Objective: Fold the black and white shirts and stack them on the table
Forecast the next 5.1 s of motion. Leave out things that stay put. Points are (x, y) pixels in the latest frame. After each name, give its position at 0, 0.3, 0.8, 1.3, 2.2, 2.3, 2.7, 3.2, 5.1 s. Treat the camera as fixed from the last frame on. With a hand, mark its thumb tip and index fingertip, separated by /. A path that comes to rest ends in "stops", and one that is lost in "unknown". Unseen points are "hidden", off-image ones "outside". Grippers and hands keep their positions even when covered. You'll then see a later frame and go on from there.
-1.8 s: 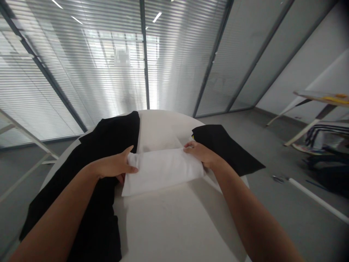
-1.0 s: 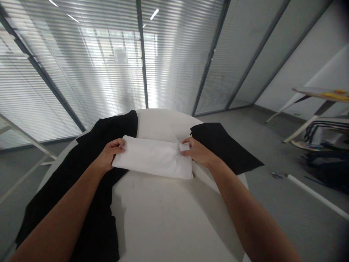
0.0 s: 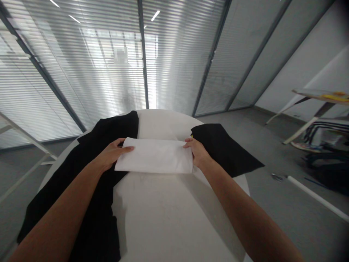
white shirt: (155, 156) (153, 156) (155, 157) (155, 157) (160, 168) (160, 168) (158, 169) (159, 174) (218, 145)
left hand: (135, 147)/(131, 141) (133, 146)/(128, 137) (133, 147)/(130, 135) (138, 150)/(136, 142) (141, 153)/(143, 144) (130, 146)/(131, 137) (121, 147)/(120, 142) stops
right hand: (185, 147)/(186, 141) (183, 149)/(182, 146) (184, 143)/(182, 142) (168, 154)/(171, 144) (176, 150)/(180, 157) (176, 151)/(183, 160) (172, 149)/(173, 151) (165, 158)/(171, 160) (225, 141)/(228, 133)

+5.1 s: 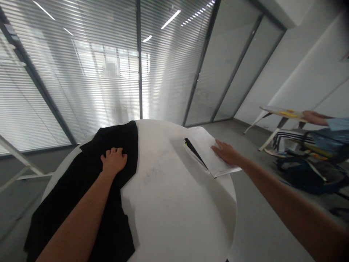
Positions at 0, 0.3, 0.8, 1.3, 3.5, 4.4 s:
black shirt with pink lettering: (92, 192) (92, 192) (92, 192) (92, 192) (126, 192) (142, 186)
left hand: (125, 153)/(122, 150) (125, 155)/(123, 150) (125, 154)/(123, 150) (125, 155)/(123, 150) (172, 156)/(172, 145) (191, 194)/(190, 194)
right hand: (214, 147)/(215, 140) (200, 143)/(198, 137) (162, 162)/(163, 152) (164, 161)/(164, 152) (176, 147)/(168, 155) (184, 148)/(183, 143)

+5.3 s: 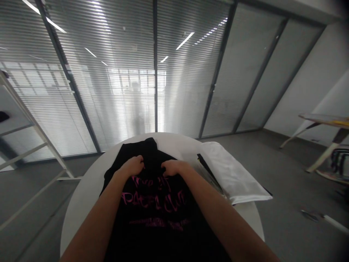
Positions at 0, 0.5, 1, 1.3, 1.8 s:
black shirt with pink lettering: (153, 202) (152, 197) (156, 192) (158, 195) (157, 196)
left hand: (144, 166)/(145, 164) (131, 159)/(131, 157) (106, 158)/(97, 155) (145, 161)/(144, 155) (146, 164)/(145, 158)
right hand: (166, 177)/(161, 171) (165, 160)/(165, 160) (190, 142)/(200, 135) (169, 155)/(167, 153) (163, 161)/(164, 154)

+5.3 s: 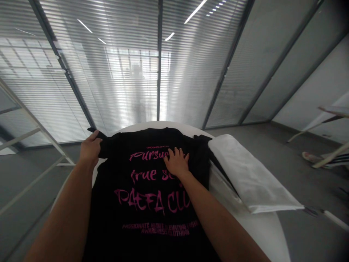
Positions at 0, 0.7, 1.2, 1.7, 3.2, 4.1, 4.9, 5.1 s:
right hand: (165, 156)/(169, 149) (166, 156)/(170, 149) (166, 156)/(169, 149) (164, 158)/(165, 151) (180, 150)/(179, 147) unknown

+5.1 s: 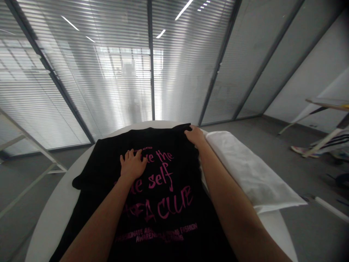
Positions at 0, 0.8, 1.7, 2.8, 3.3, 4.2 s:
right hand: (186, 131)/(188, 127) (193, 128)/(190, 123) (179, 152)/(168, 138) (183, 147)/(184, 149) (168, 145)/(173, 139) (181, 148)/(178, 139)

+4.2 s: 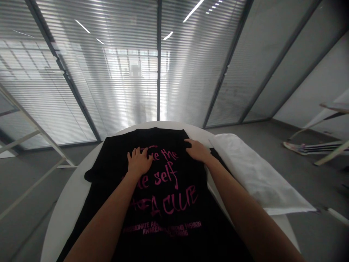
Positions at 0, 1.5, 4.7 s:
black shirt with pink lettering: (155, 194) (153, 195) (165, 192)
right hand: (187, 149)/(184, 141) (167, 176)/(164, 174) (189, 154)/(184, 145)

